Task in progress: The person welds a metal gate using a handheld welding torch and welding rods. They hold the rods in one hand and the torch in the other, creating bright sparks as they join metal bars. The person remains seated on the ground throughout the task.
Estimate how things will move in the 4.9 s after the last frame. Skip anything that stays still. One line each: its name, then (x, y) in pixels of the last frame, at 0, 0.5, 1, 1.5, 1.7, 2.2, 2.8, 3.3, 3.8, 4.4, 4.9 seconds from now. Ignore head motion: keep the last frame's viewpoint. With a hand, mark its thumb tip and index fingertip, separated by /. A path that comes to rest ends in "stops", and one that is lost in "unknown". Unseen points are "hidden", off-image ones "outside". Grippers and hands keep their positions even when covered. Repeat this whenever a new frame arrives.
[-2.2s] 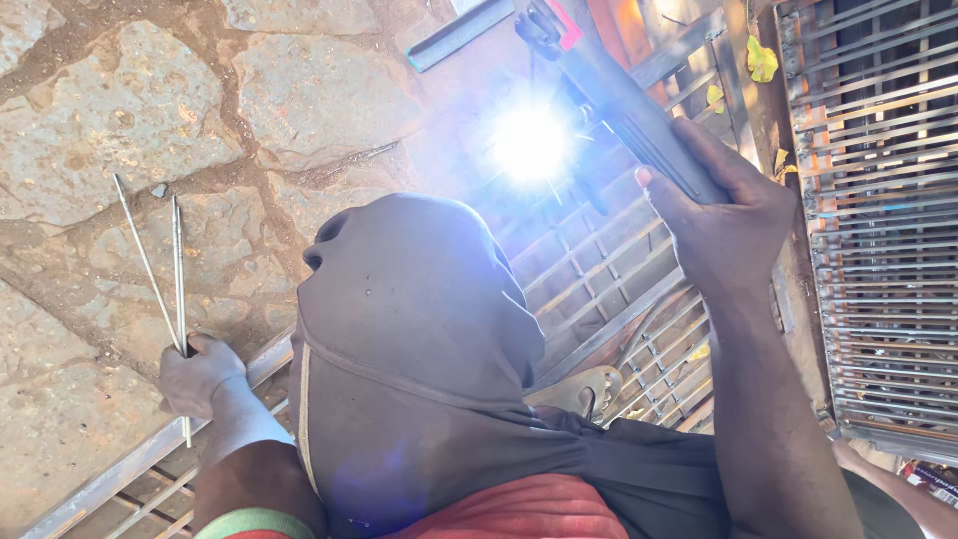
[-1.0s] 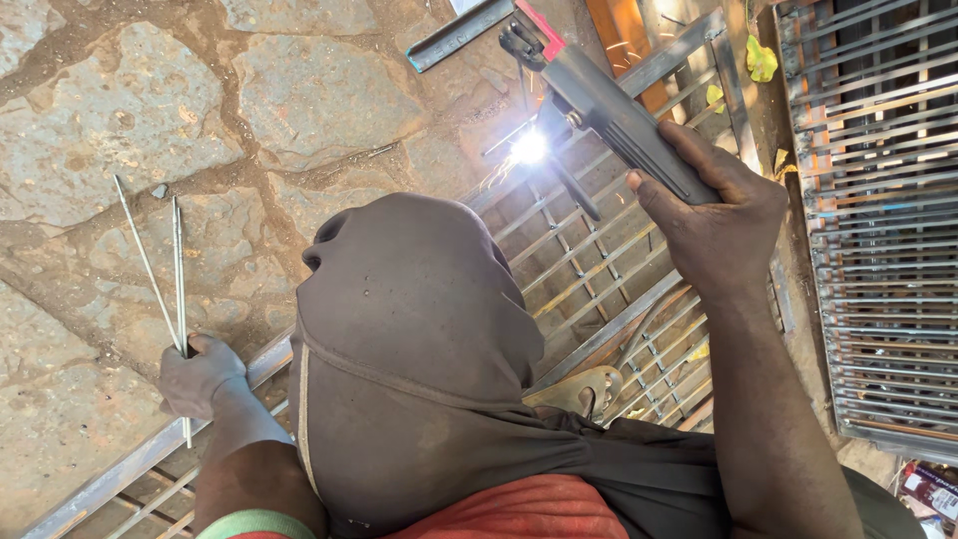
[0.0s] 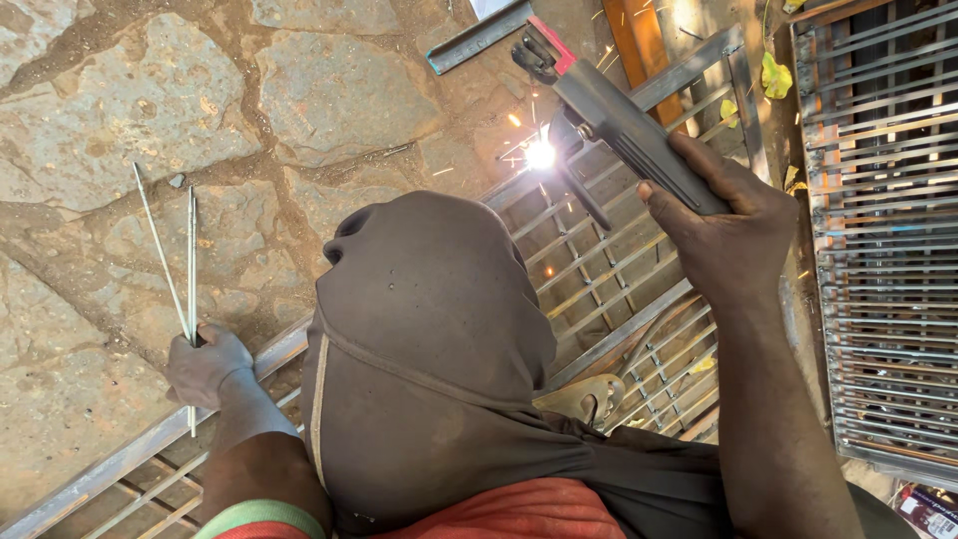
black and red welding torch: (621, 123) (619, 122) (616, 123) (613, 125) (612, 125) (611, 127) (603, 130) (604, 129) (602, 131) outside outside
bunch of thin welding rods: (183, 298) (182, 298) (182, 298) (182, 298) (182, 298) (183, 298) (183, 297) (184, 298) (182, 299) (125, 264) (481, 292)
left hand: (205, 327)/(200, 343) (206, 330)/(203, 343) (205, 328)/(201, 342) (204, 330)/(201, 343) (204, 329)/(203, 345) (206, 330)/(202, 343) (206, 331)/(204, 343) (206, 329)/(205, 345) (207, 332)/(205, 346) (161, 312)/(154, 328) (417, 16)/(397, 13)
right hand: (647, 188)/(682, 134) (644, 191)/(680, 135) (643, 187)/(676, 135) (641, 190)/(672, 138) (639, 192)/(673, 137) (637, 190)/(669, 137) (632, 195)/(662, 142) (630, 195)/(659, 140) (626, 194)/(656, 141) outside unknown

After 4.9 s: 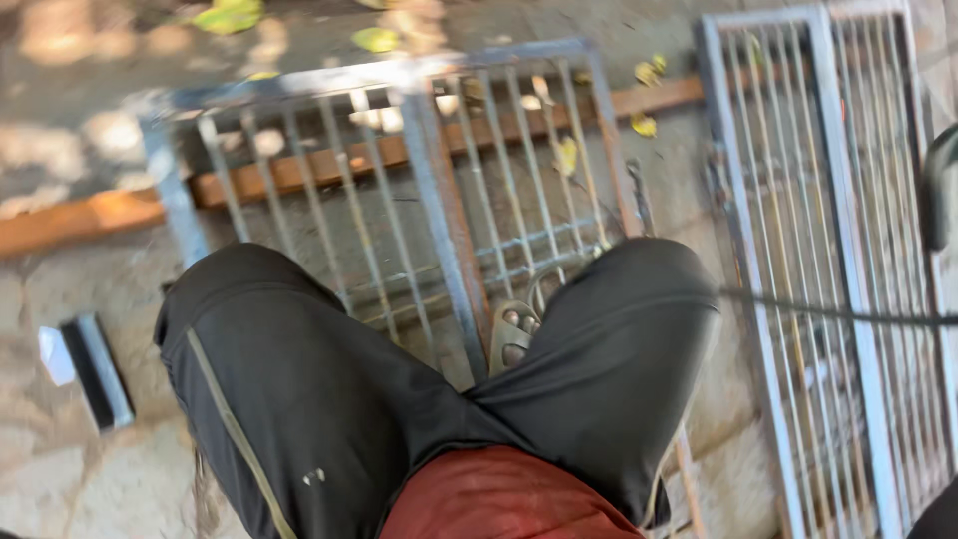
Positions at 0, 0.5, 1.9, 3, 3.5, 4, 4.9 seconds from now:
black and red welding torch: (660, 432) outside (626, 352) (619, 328) (627, 321) stops
bunch of thin welding rods: (380, 399) (519, 76) (454, 194) stops
left hand: (57, 462)/(59, 467) (474, 116)/(462, 102) (437, 221)/(427, 211) (440, 225)/(433, 201) stops

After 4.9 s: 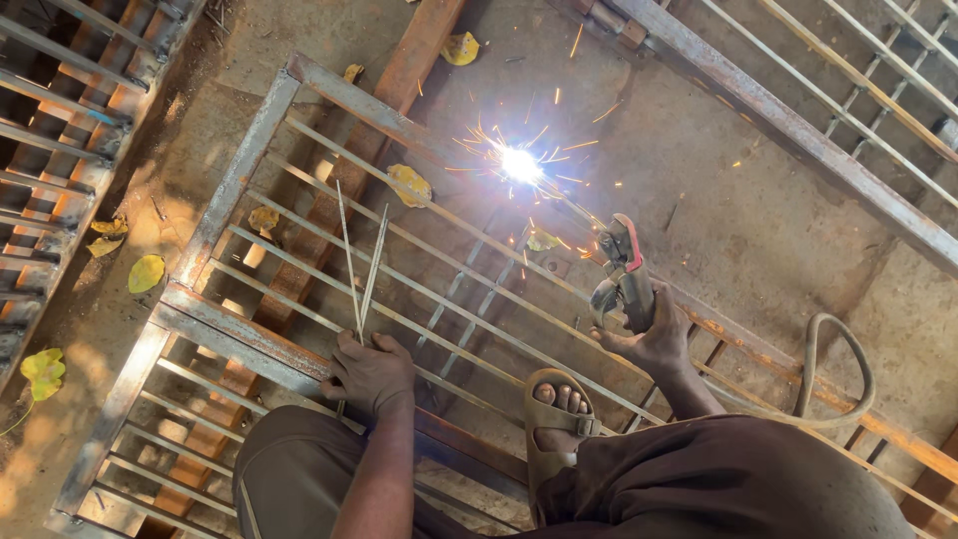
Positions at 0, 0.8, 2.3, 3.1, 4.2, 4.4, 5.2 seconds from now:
black and red welding torch: (630, 275) (612, 287) (604, 287) (604, 283) (673, 205) (668, 207) (663, 204)
right hand: (593, 331)/(636, 285) (588, 336)/(633, 285) (586, 340)/(629, 283) (590, 341)/(632, 279) (646, 275)/(700, 203) (642, 273)/(695, 202) (639, 268)/(687, 199)

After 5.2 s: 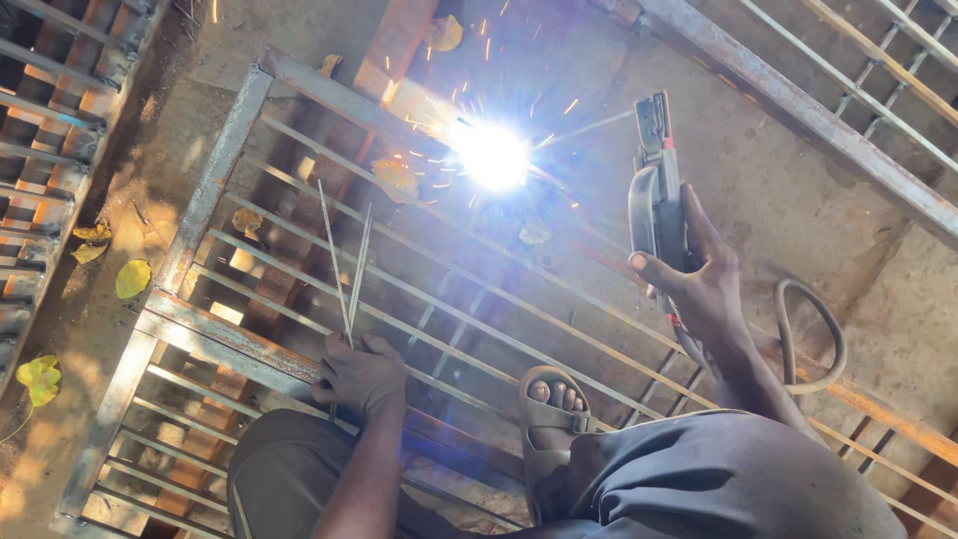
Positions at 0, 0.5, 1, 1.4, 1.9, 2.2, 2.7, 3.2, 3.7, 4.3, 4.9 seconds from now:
black and red welding torch: (660, 195) (658, 190) (655, 179) (651, 178) (650, 178) (651, 179) (652, 179) (652, 177) (655, 176) (654, 172) (629, 183)
right hand: (635, 262)/(685, 188) (631, 269)/(687, 187) (628, 269)/(688, 176) (624, 271)/(685, 174) (625, 271)/(686, 171) (625, 270)/(686, 172) (631, 270)/(685, 174) (635, 270)/(687, 173) (634, 270)/(690, 168) (636, 261)/(675, 180) (611, 239)/(655, 168)

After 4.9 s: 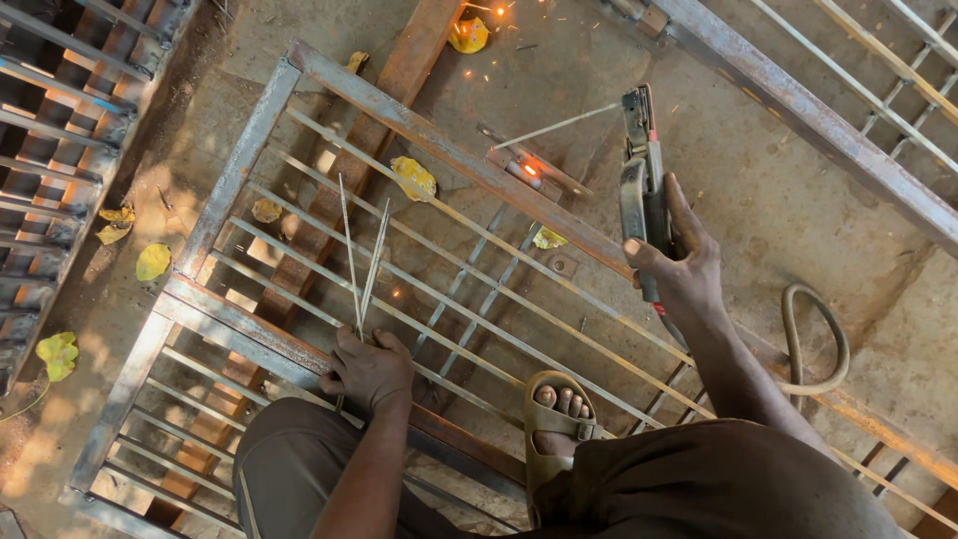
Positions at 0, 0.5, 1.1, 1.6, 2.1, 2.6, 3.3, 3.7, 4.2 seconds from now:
black and red welding torch: (647, 192) (631, 191) (629, 194) (631, 197) (629, 192) (626, 188) (630, 182) stops
right hand: (626, 247)/(673, 178) (619, 246)/(656, 177) (612, 253)/(655, 184) (615, 249)/(657, 184) (610, 254)/(654, 180) (604, 260)/(651, 175) (622, 251)/(659, 178) stops

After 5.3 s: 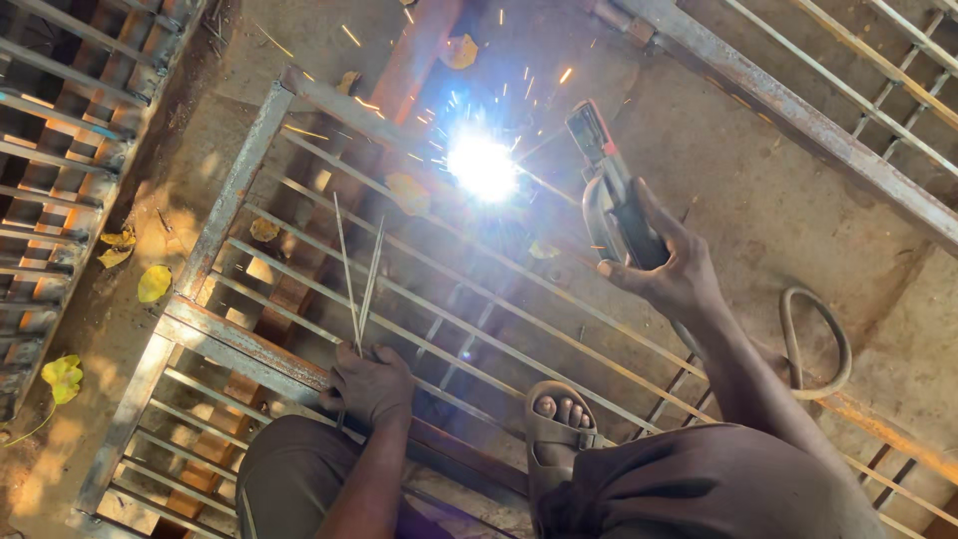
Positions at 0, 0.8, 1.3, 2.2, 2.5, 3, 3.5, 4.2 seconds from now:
black and red welding torch: (615, 190) (615, 193) (617, 195) (674, 250) (662, 252) (656, 250) (658, 240) (659, 237)
right hand: (605, 271)/(643, 184) (607, 273)/(645, 187) (607, 272)/(645, 188) (659, 307)/(702, 242) (650, 304)/(690, 243) (649, 307)/(683, 239) (642, 308)/(684, 239) (651, 301)/(686, 229)

